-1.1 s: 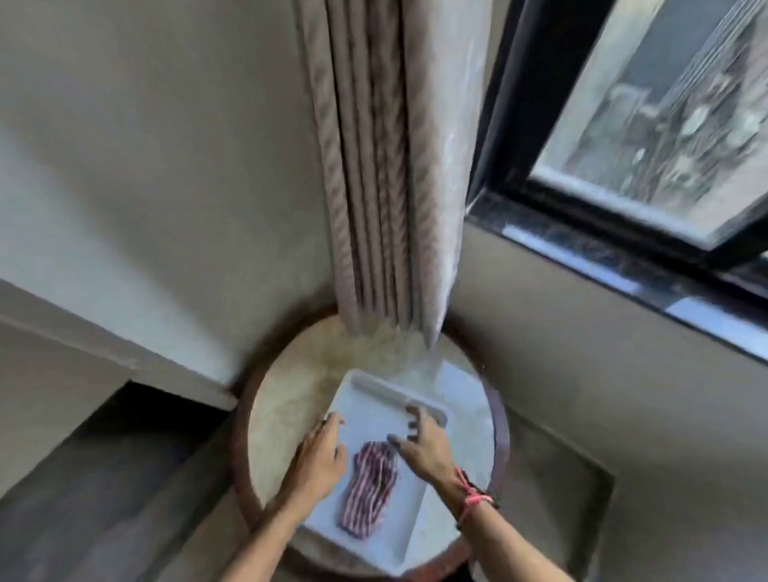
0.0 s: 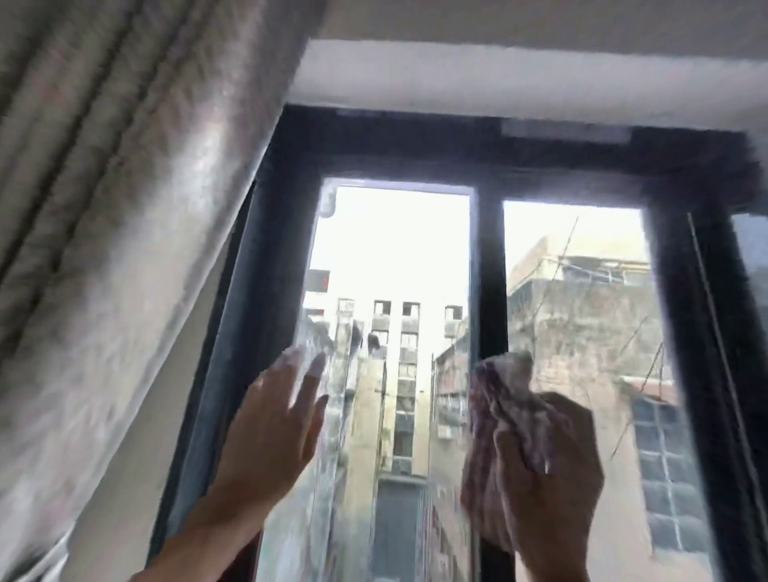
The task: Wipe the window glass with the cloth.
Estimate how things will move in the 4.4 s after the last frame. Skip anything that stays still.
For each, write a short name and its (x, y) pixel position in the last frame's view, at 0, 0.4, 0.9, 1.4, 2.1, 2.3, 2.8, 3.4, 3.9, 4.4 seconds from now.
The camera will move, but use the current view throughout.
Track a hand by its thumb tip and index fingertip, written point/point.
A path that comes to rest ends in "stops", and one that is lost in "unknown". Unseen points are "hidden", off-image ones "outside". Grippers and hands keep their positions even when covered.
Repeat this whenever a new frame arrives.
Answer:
red and white checked cloth: (502, 432) (443, 345) (400, 366) (355, 486) (356, 494) (521, 427) (529, 380) (632, 375) (571, 487) (606, 536)
left hand: (320, 398)/(312, 360) (306, 405)/(304, 359) (296, 406)/(293, 360) (295, 415)/(292, 369) (307, 418)/(295, 372) (400, 399)/(386, 350) (484, 401)/(467, 351) (488, 402)/(468, 351) (485, 405)/(469, 354) (541, 456)/(502, 390)
right hand: (486, 433)/(486, 419) (439, 357)/(454, 339) (397, 373)/(393, 358) (352, 481)/(345, 474) (341, 494)/(332, 488) (524, 418)/(491, 402) (531, 369)/(530, 368) (632, 381)/(614, 359) (566, 482)/(534, 474) (586, 536)/(568, 518)

